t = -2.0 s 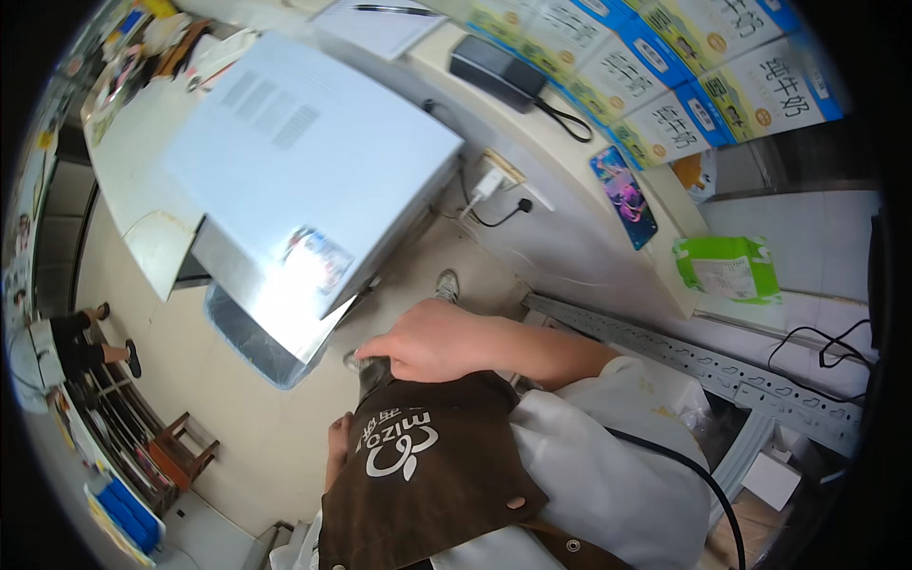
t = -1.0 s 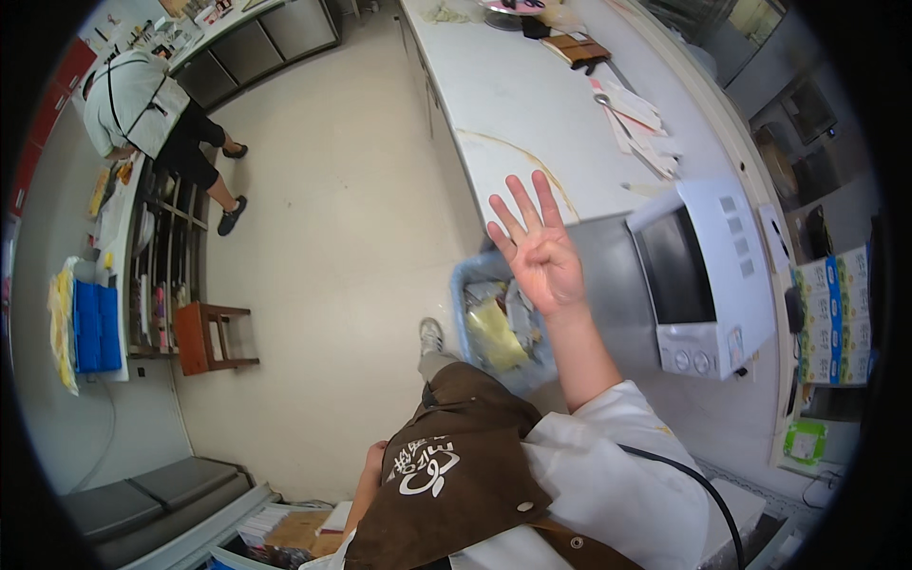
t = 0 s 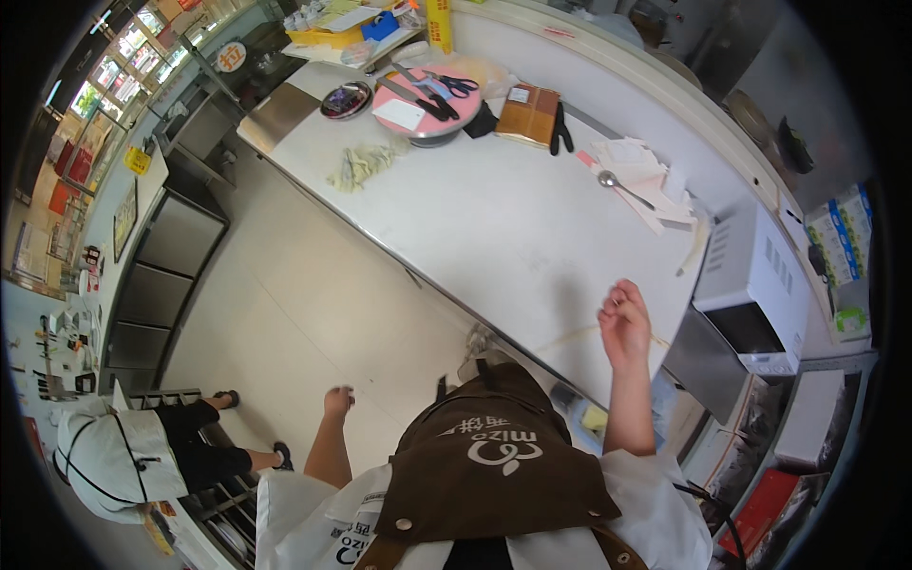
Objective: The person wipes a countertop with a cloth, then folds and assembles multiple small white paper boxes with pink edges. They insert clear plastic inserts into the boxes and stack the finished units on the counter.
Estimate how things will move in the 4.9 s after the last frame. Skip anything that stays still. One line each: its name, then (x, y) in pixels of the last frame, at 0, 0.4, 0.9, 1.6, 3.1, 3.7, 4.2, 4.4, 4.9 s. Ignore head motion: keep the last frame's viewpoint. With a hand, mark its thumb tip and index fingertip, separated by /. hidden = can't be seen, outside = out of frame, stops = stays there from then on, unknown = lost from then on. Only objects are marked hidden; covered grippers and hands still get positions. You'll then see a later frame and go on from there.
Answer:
flat black glove: (560, 130) (560, 130) (560, 130) (560, 130) (560, 130) (560, 130) (532, 135) (526, 126) (513, 150)
left hand: (346, 387)/(353, 390) (363, 277)/(367, 285) (394, 121)/(400, 130) (403, 110)/(408, 120) (357, 162)/(365, 174) (405, 254)/(406, 259) (423, 229)/(421, 235) (423, 228)/(421, 234) (425, 240)/(423, 246)
right hand: (616, 309)/(619, 282) (522, 214)/(517, 204) (435, 224)/(431, 221) (415, 191)/(416, 190) (527, 199)/(519, 205) (469, 124)/(464, 127) (516, 143)/(522, 148) (498, 140)/(498, 145) (625, 210)/(629, 205)

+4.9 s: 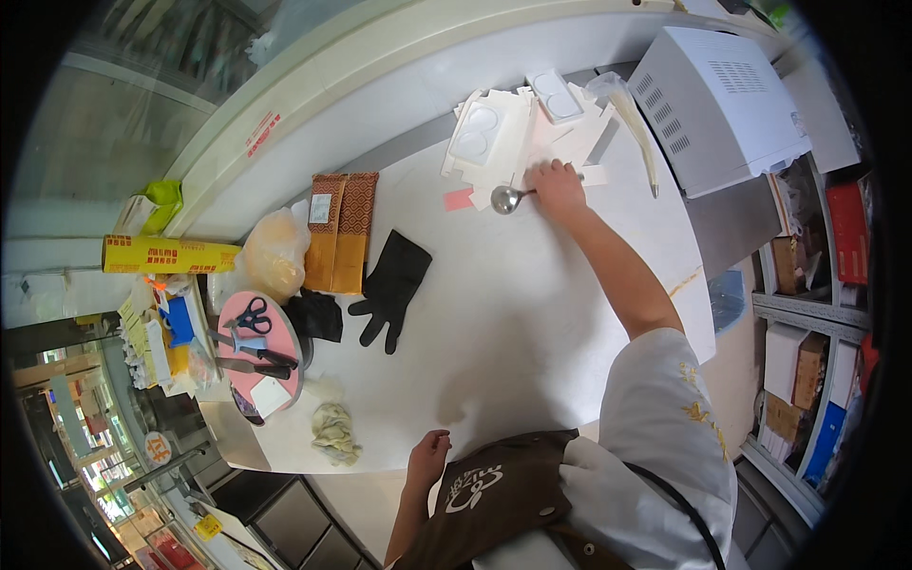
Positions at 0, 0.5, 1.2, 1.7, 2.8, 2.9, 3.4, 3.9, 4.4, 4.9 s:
pale yellow cloth: (335, 430) (335, 430) (337, 419) (611, 492) (789, 441) (795, 440) (824, 364) (812, 382) (808, 405) (713, 405)
large metal spoon: (520, 194) (501, 319) (503, 460) (588, 517) (808, 439) (833, 443) hidden hidden hidden hidden
left hand: (444, 437)/(446, 434) (455, 439)/(457, 433) (342, 428)/(334, 417) (574, 479)/(588, 467) (792, 435)/(782, 435) (798, 432)/(789, 429) (825, 352)/(813, 357) (809, 377)/(799, 374) (806, 422)/(804, 417) (685, 463)/(668, 456)
right hand: (537, 187)/(533, 174) (514, 347)/(511, 348) (515, 479)/(514, 457) (586, 514)/(589, 490) (793, 457)/(803, 450) (813, 453)/(822, 449) unknown

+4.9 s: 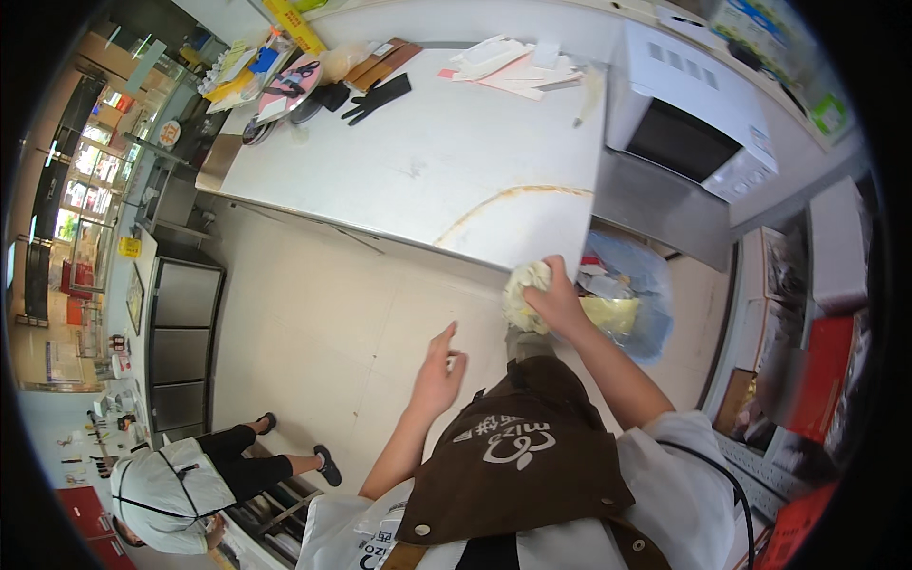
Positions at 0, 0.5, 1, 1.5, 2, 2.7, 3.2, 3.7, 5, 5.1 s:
pale yellow cloth: (527, 294) (418, 196) (452, 122) (612, 260) (466, 171) (637, 196) (688, 230) (630, 209) (553, 179) (535, 167)
left hand: (464, 357)/(452, 324) (373, 305)/(372, 297) (331, 215)/(337, 211) (381, 201)/(389, 197) (400, 208)/(405, 205) (430, 209)/(433, 208) (426, 213)/(429, 214) (442, 212)/(446, 211) (487, 197)/(487, 197) (484, 191)/(483, 192)
right hand: (525, 290)/(538, 263) (390, 222)/(388, 199) (428, 135)/(433, 116) (607, 264)/(627, 248) (465, 184)/(463, 163) (624, 186)/(634, 173) (669, 218)/(691, 231) (627, 207)/(644, 200) (554, 178)/(560, 164) (550, 174)/(556, 160)

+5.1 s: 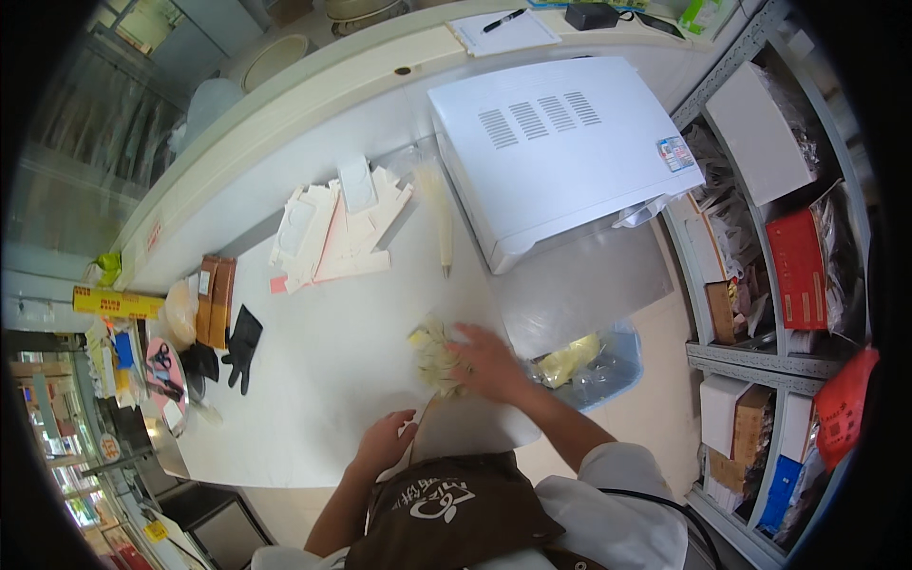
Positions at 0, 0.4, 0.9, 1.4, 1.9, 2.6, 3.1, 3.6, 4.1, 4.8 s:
pile of flat box blanks with plastic inserts: (338, 228) (338, 228) (338, 228) (340, 239) (345, 360) (318, 387) stops
white paper box with pink edges: hidden hidden hidden hidden hidden (324, 330) (264, 433) (272, 471) (273, 484) (258, 492)
left hand: (415, 426)/(411, 414) (422, 366)/(411, 336) (350, 316)/(340, 297) (351, 285)/(326, 266) (358, 413)/(342, 397) (313, 405)/(316, 397) (242, 446)/(260, 430) (257, 482)/(261, 468) (256, 480)/(233, 461) (235, 475)/(228, 462)
right hand: (461, 369)/(456, 348) (568, 289)/(567, 286) (379, 224)/(375, 198) (371, 236)/(374, 196) (373, 343)/(360, 308) (359, 346)/(364, 338) (285, 432)/(285, 421) (279, 460)/(269, 433) (284, 475)/(256, 445) (260, 475)/(233, 464)

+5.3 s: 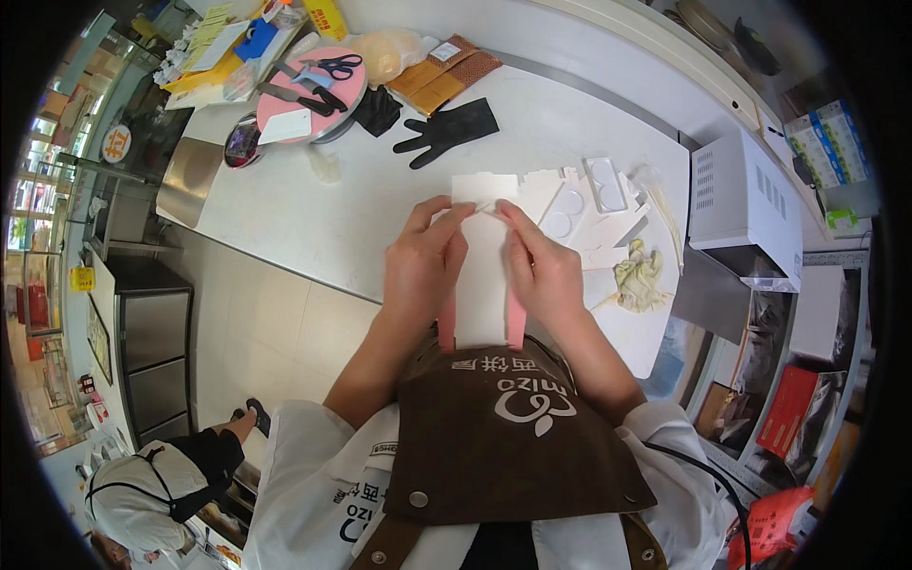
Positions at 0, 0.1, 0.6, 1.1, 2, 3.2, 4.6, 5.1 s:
white paper box with pink edges: (483, 264) (484, 264) (497, 273) (511, 277) (518, 271) (502, 277) (515, 275) (528, 289)
left hand: (453, 228)/(466, 208) (457, 228)/(469, 209) (478, 222)/(486, 215) (504, 238)/(510, 226) (510, 232)/(514, 220) (497, 248)/(509, 223) (514, 231)/(523, 212) (525, 255)/(526, 221)
right hand: (513, 238)/(506, 203) (515, 239)/(507, 205) (527, 246)/(517, 212) (531, 238)/(526, 223) (541, 226)/(542, 219) (524, 251)/(526, 227) (534, 231)/(536, 207) (542, 247)/(553, 221)

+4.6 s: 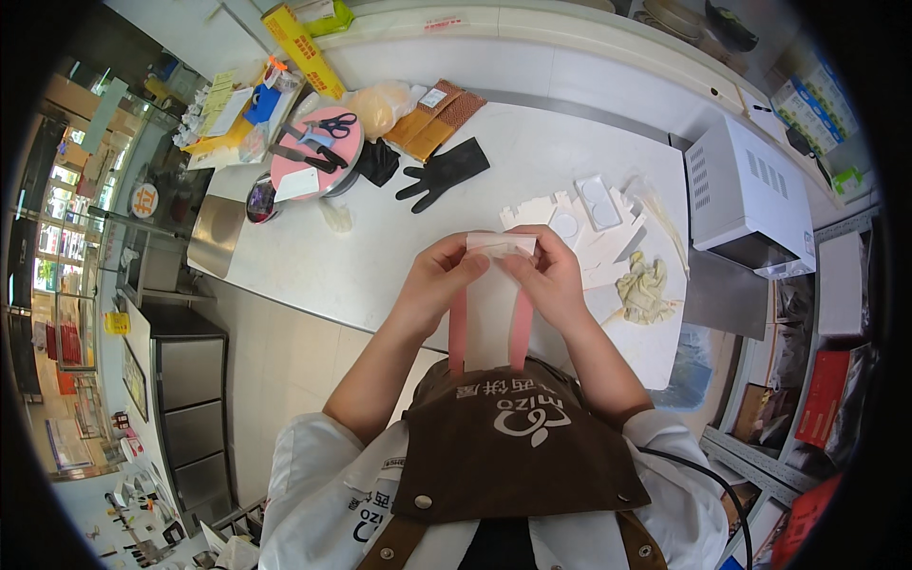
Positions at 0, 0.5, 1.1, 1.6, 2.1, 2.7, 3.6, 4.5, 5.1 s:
white paper box with pink edges: (492, 299) (501, 311) (494, 307) (489, 313) (489, 313) (487, 316) (489, 313) (489, 318) (486, 311)
left hand: (484, 259)/(494, 242) (492, 280)/(493, 249) (482, 261)/(484, 255) (482, 266)/(482, 263) (481, 260)/(481, 264) (481, 265)/(482, 264) (486, 261)/(483, 244) (483, 271)/(488, 259) (484, 263)/(484, 257)
right hand: (503, 258)/(506, 235) (510, 270)/(518, 246) (505, 254)/(531, 238) (508, 260)/(505, 260) (515, 255)/(509, 262) (507, 259)/(508, 266) (508, 256)/(510, 252) (508, 272)/(514, 266) (495, 257)/(506, 251)

